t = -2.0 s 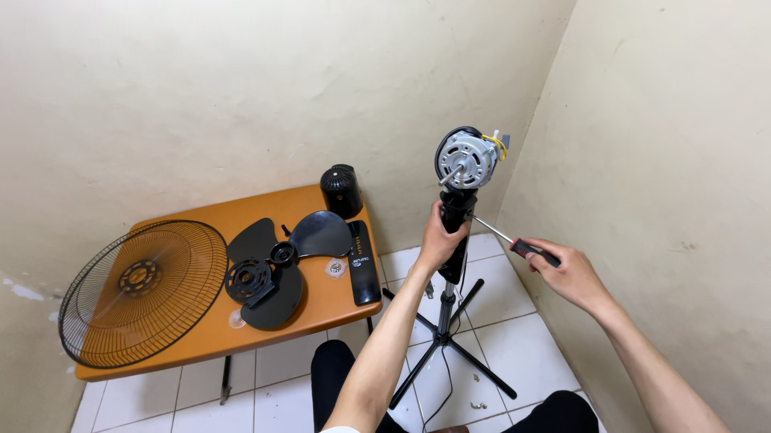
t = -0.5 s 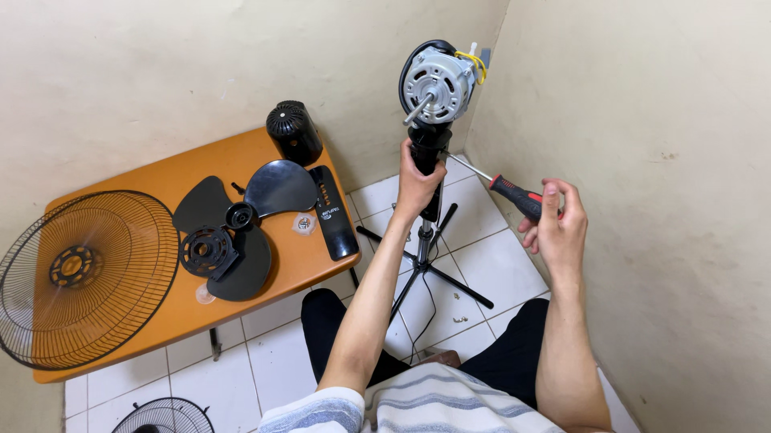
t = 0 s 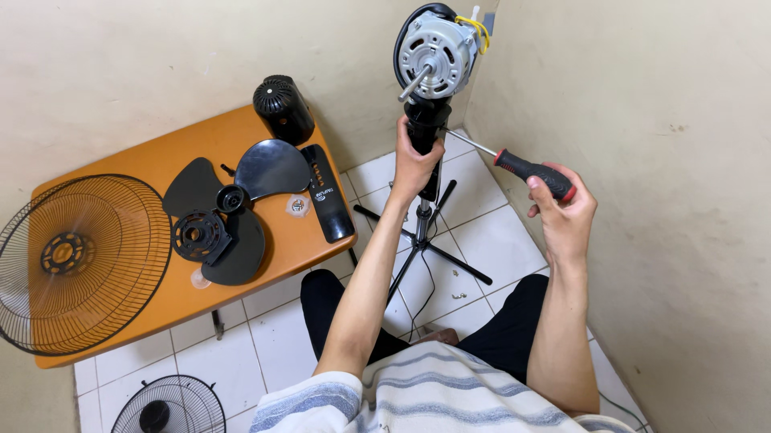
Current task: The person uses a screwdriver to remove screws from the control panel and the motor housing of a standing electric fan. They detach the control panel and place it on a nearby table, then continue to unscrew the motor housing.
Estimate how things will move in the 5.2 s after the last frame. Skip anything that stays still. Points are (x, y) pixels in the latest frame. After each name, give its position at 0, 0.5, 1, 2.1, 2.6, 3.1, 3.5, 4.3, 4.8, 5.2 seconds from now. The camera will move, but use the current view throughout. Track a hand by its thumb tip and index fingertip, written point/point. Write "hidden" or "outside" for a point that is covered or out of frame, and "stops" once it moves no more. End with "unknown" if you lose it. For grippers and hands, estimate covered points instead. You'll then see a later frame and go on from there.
right hand: (531, 175)/(543, 162) (547, 173)/(553, 165) (545, 172)/(548, 166) (538, 182)/(552, 168) (545, 177)/(554, 165) (548, 175)/(550, 177) (536, 188)/(551, 166) (535, 182)/(549, 167) (544, 182)/(549, 167) (532, 203)/(531, 186)

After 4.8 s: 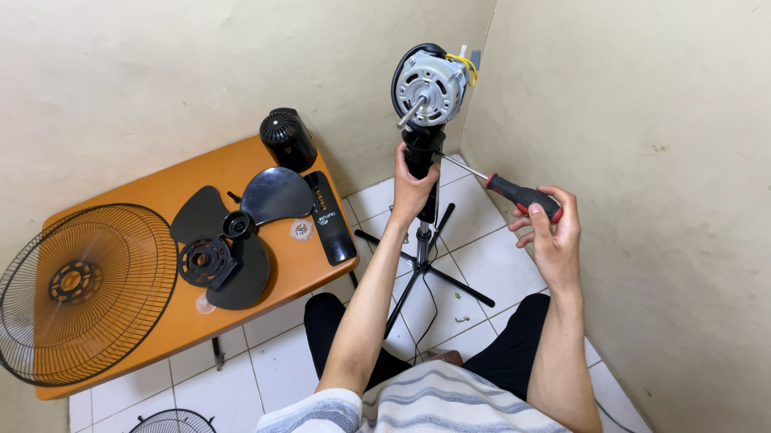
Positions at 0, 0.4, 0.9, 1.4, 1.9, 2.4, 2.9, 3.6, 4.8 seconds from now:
right hand: (535, 203)/(539, 190) (526, 223)/(523, 207) (537, 196)/(543, 180) (533, 202)/(544, 187) (542, 196)/(540, 191) (536, 200)/(539, 190) (538, 201)/(551, 179) (536, 200)/(542, 186) (527, 212)/(540, 188)

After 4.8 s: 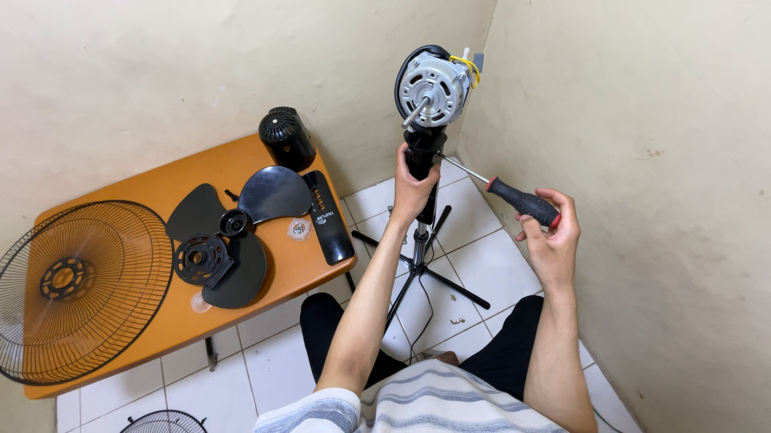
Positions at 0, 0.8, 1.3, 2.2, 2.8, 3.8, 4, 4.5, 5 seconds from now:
red and black screwdriver: (496, 186) (497, 183) (498, 182) (487, 193) (480, 199) (459, 209) (453, 212) (429, 212) (427, 214)
black standing fan with exposed motor: (422, 158) (422, 156) (425, 154) (417, 162) (414, 165) (394, 173) (387, 176) (362, 180) (364, 181)
left hand: (437, 168)/(417, 142) (438, 166)/(418, 140) (440, 163)/(416, 133) (431, 173)/(409, 145) (426, 178)/(406, 148) (408, 182)/(389, 156) (402, 185)/(383, 158) (377, 188)/(355, 163) (380, 189)/(358, 165)
right hand: (526, 214)/(538, 191) (529, 205)/(543, 190) (528, 202)/(548, 188) (520, 211)/(533, 202) (505, 223)/(524, 205) (488, 241)/(499, 221) (486, 241)/(480, 232) (457, 234)/(473, 215) (454, 241)/(478, 208)

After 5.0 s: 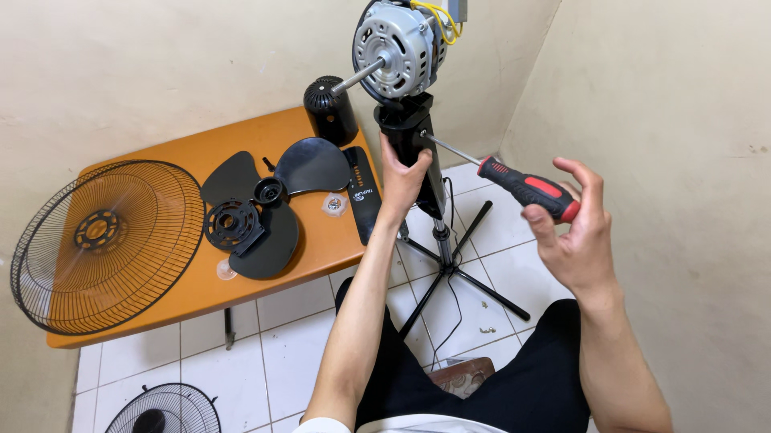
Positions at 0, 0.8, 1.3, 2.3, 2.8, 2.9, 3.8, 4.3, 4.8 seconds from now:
red and black screwdriver: (492, 170) (524, 178) (521, 176) (526, 171) (588, 174) (611, 182) (636, 248) (657, 160) (618, 123)
black standing fan with exposed motor: (410, 141) (433, 151) (430, 149) (433, 145) (473, 141) (491, 145) (525, 236) (511, 151) (522, 79)
left hand: (427, 151)/(405, 122) (450, 159)/(428, 121) (448, 156)/(428, 125) (450, 152)/(430, 123) (489, 150)/(462, 116) (507, 155)/(480, 120) (540, 244)/(512, 212) (533, 148)/(513, 130) (538, 81)/(513, 49)
right hand: (525, 204)/(559, 165) (560, 217)/(596, 183) (552, 211)/(587, 190) (574, 206)/(575, 181) (630, 203)/(660, 179) (657, 210)/(669, 177) (668, 270)/(661, 251) (684, 178)/(678, 170) (630, 112)/(590, 139)

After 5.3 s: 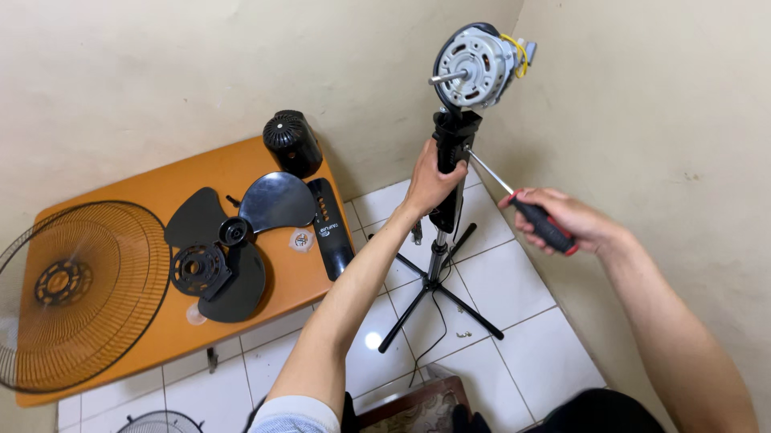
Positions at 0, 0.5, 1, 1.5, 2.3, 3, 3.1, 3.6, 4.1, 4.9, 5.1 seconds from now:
red and black screwdriver: (519, 201) (506, 189) (512, 207) (504, 199) (499, 211) (511, 210) (511, 209) (481, 196) (484, 189) (482, 187) (478, 190)
black standing fan with exposed motor: (453, 154) (442, 140) (449, 154) (444, 143) (445, 152) (446, 155) (447, 150) (420, 146) (415, 152) stops
left hand: (461, 164)/(451, 142) (455, 147)/(441, 121) (458, 164)/(454, 137) (453, 151)/(451, 123) (453, 161)/(451, 132) (462, 156)/(457, 137) (463, 152)/(456, 133) (436, 143)/(432, 126) (424, 156)/(419, 124) (426, 152)/(413, 127) (426, 152)/(413, 125)
right hand: (521, 193)/(503, 206) (498, 179)/(488, 192) (504, 195)/(499, 217) (504, 185)/(481, 197) (494, 208)/(478, 203) (502, 213)/(493, 196) (502, 209)/(495, 192) (472, 197)/(464, 184) (490, 188)/(472, 177) (479, 194)/(475, 187) (480, 189)/(475, 183)

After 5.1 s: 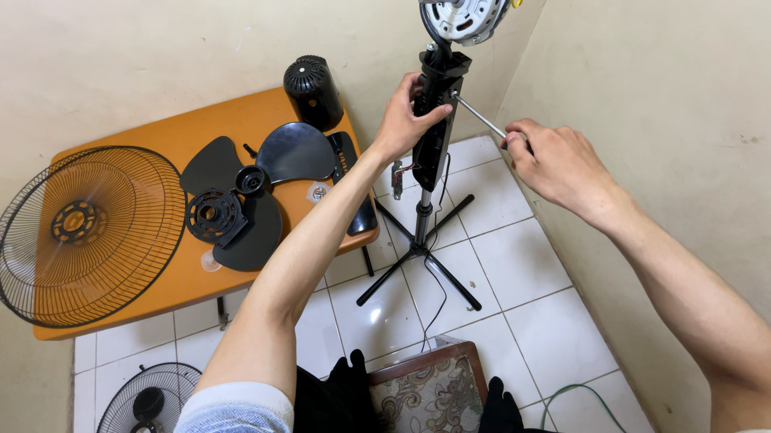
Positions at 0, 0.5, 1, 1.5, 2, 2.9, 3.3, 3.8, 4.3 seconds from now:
red and black screwdriver: (511, 141) (512, 137) (520, 135) (518, 137) (511, 142) (511, 140) (520, 130) (520, 136) (531, 134)
right hand: (514, 139)/(507, 135) (511, 137)/(513, 133) (515, 146)/(524, 119) (510, 153)/(518, 148) (514, 154)/(516, 140) (512, 153)/(527, 154) (525, 149)/(543, 124) (523, 141)/(531, 145) (533, 151)/(539, 144)

